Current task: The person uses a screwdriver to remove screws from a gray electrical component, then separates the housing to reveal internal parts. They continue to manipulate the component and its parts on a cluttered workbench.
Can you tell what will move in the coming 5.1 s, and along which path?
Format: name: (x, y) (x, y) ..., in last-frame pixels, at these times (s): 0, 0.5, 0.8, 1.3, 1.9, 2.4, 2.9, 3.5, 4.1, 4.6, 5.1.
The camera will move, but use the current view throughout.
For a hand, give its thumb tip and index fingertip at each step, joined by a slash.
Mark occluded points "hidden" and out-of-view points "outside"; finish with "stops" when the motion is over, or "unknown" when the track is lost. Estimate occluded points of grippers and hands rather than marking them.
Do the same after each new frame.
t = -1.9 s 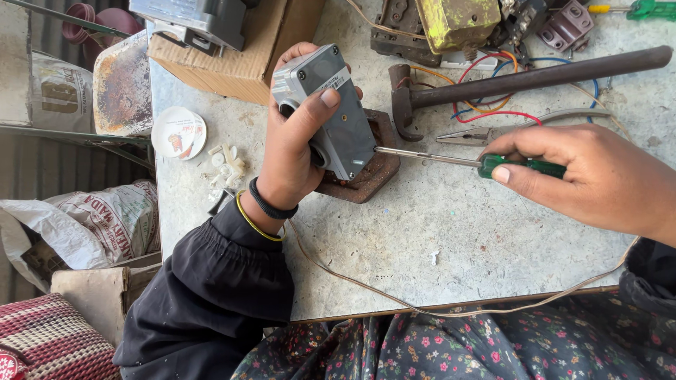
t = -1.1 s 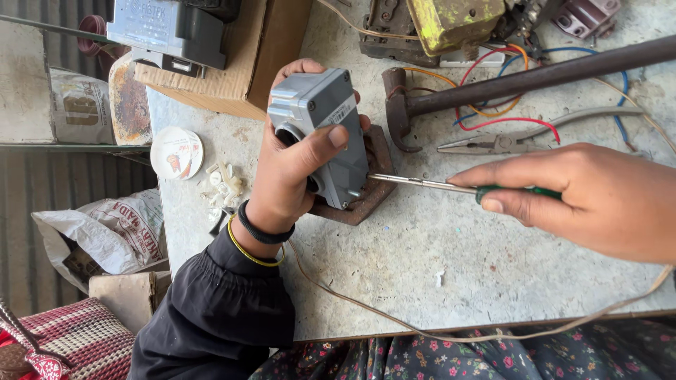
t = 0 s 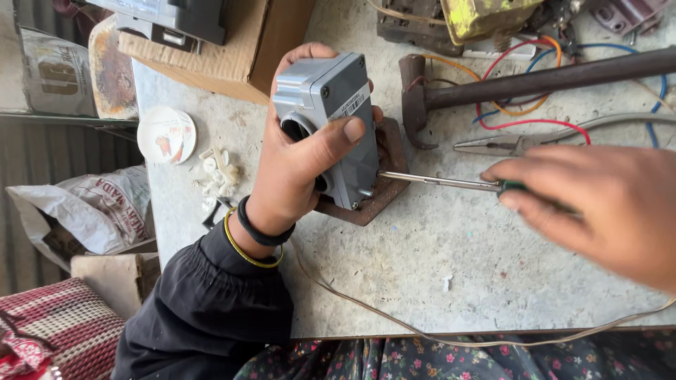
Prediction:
gray electrical component: (330, 131) (322, 129) (322, 132) (319, 130) (316, 133) (312, 141) (311, 133) (319, 133) (334, 135) (342, 135) (340, 137)
long screwdriver with dark green handle: (488, 187) (486, 162) (486, 171) (475, 142) (470, 146) (468, 160) (464, 169) (480, 169) (501, 173) (511, 179) (524, 192)
small metal screw: (378, 173) (376, 168) (376, 173) (374, 164) (375, 164) (370, 171) (372, 173) (380, 175) (396, 169) (400, 168) (402, 173)
left hand: (355, 130)/(330, 60) (344, 126)/(315, 54) (346, 123)/(319, 60) (340, 123)/(305, 61) (335, 117)/(298, 59) (334, 124)/(292, 66) (332, 126)/(293, 69) (342, 130)/(306, 62) (354, 140)/(313, 64) (359, 138)/(326, 58) (362, 137)/(331, 61)
right hand: (501, 206)/(493, 175) (500, 189)/(531, 144) (501, 193)/(518, 154) (512, 145)/(539, 141) (520, 134)/(536, 134) (513, 157)/(496, 132) (515, 190)/(484, 169) (520, 176)/(509, 157) (542, 202)/(519, 161) (544, 205)/(553, 164) (569, 222)/(550, 177)

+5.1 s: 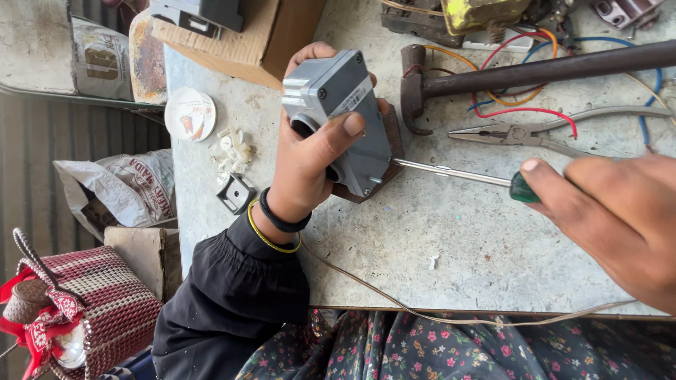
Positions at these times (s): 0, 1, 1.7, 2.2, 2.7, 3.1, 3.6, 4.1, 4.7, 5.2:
gray electrical component: (338, 123) (324, 143) (315, 147) (318, 141) (315, 136) stops
long screwdriver with dark green handle: (504, 183) (484, 193) (487, 187) (500, 173) (484, 174) (459, 180) (469, 170) (477, 158) (478, 162) (474, 170)
small metal screw: (392, 159) (378, 171) (385, 165) (381, 163) (378, 160) (359, 159) (365, 158) (372, 154) (373, 159) (364, 154)
left hand: (356, 124)/(334, 57) (343, 134)/(320, 73) (331, 142)/(306, 76) (333, 135)/(310, 60) (287, 114)/(310, 48) (287, 98)/(316, 60) (314, 116)/(313, 63) (312, 110)/(314, 64) (305, 115)/(314, 64) (301, 120)/(313, 66)
right hand: (544, 213)/(526, 169) (512, 220)/(513, 181) (541, 222)/(504, 180) (521, 210)/(541, 175) (535, 200)/(519, 178) (511, 202)/(487, 179) (503, 198)/(512, 166) (494, 191)/(513, 147) (503, 181)/(485, 146) (524, 203)/(494, 151)

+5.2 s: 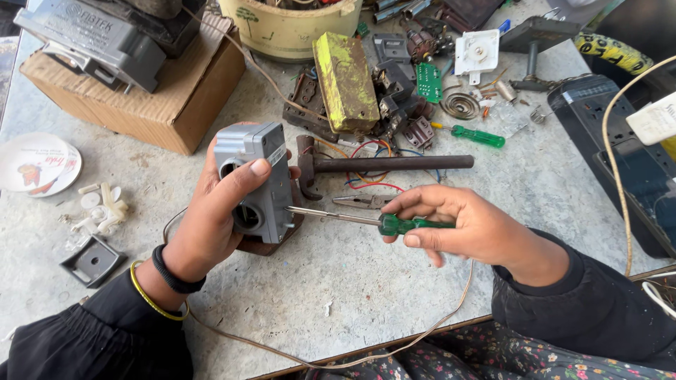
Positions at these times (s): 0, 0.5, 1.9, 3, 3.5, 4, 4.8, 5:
gray electrical component: (256, 182) (239, 182) (255, 190) (259, 179) stops
long screwdriver with dark green handle: (374, 222) (391, 228) (379, 235) (375, 233) (379, 226) (376, 230) (374, 233) (367, 236)
small metal screw: (289, 208) (302, 218) (299, 223) (294, 218) (297, 214) (296, 218) stops
left hand: (259, 165)/(261, 131) (224, 155)/(240, 136) (260, 171)/(267, 137) (259, 150)/(276, 141) (255, 149)/(276, 145) (258, 151)/(273, 142) (258, 151)/(266, 137) (259, 150)/(265, 136)
right hand: (408, 240)/(383, 210) (423, 240)/(402, 213) (405, 247)/(384, 231) (390, 248)/(392, 228) (405, 241)/(391, 222) (397, 246)/(392, 218) (395, 258)/(375, 228) (404, 263)/(374, 239)

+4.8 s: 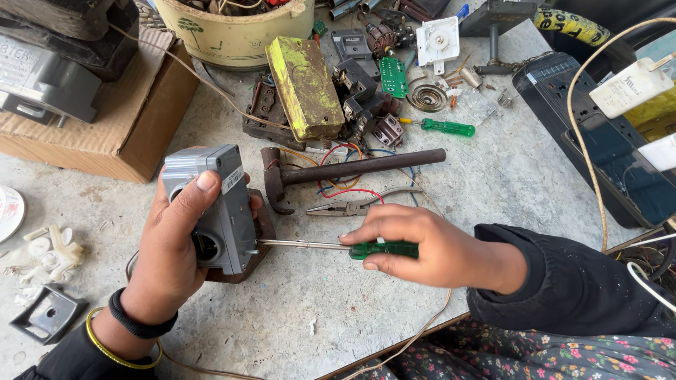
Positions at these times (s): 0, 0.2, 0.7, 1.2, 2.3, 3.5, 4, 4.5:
long screwdriver with dark green handle: (343, 247) (337, 251) (352, 244) (349, 251) (351, 243) (353, 248) (348, 241) (358, 232)
left hand: (207, 181)/(217, 161) (208, 180)/(215, 160) (206, 187)/(229, 163) (206, 180)/(240, 177) (208, 180)/(234, 171) (207, 181)/(229, 169) (208, 178)/(229, 169) (211, 181)/(221, 160)
right hand: (368, 270)/(344, 242) (378, 272)/(343, 255) (374, 263)/(376, 239) (367, 273)/(368, 243) (362, 262)/(357, 229) (381, 249)/(348, 236) (381, 257)/(351, 233) (384, 243)/(372, 218)

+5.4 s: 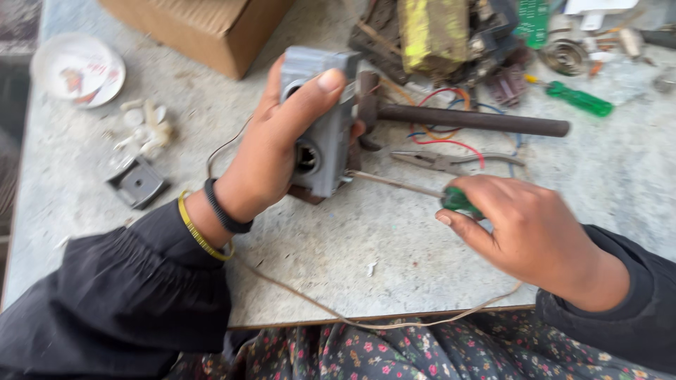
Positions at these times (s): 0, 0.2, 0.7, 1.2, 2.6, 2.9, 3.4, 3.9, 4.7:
right hand: (447, 221)/(459, 189) (450, 215)/(456, 184) (443, 207)/(458, 178) (441, 207)/(463, 169) (452, 213)/(450, 181) (460, 203)/(464, 174) (462, 215)/(444, 187) (451, 216)/(454, 166) (446, 212)/(460, 170)

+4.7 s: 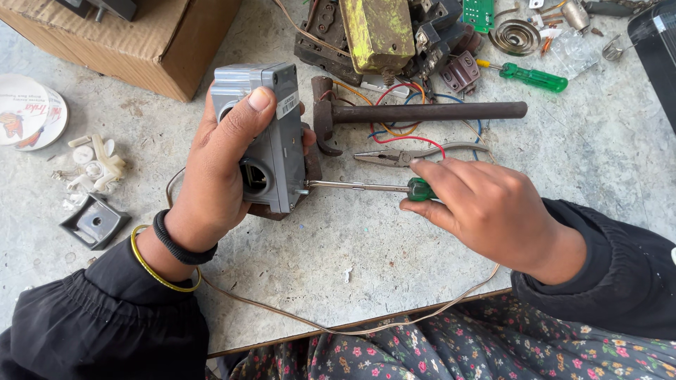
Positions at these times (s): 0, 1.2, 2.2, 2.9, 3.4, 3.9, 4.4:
gray electrical component: (262, 137) (261, 137) (264, 137) (261, 142) (263, 142) (262, 136) (241, 129)
long screwdriver with dark green handle: (401, 189) (405, 186) (403, 185) (406, 192) (405, 194) (411, 179) (401, 188)
left hand: (259, 100)/(274, 83) (258, 103)/(270, 83) (262, 100)/(273, 80) (259, 110)/(264, 73) (261, 107)/(270, 77) (258, 107)/(258, 68) (217, 92)/(228, 70)
right hand: (412, 210)/(420, 167) (422, 203)/(425, 175) (418, 204)/(423, 174) (425, 211)/(434, 179) (425, 207)/(427, 180) (426, 200)/(433, 169) (351, 199)/(323, 185)

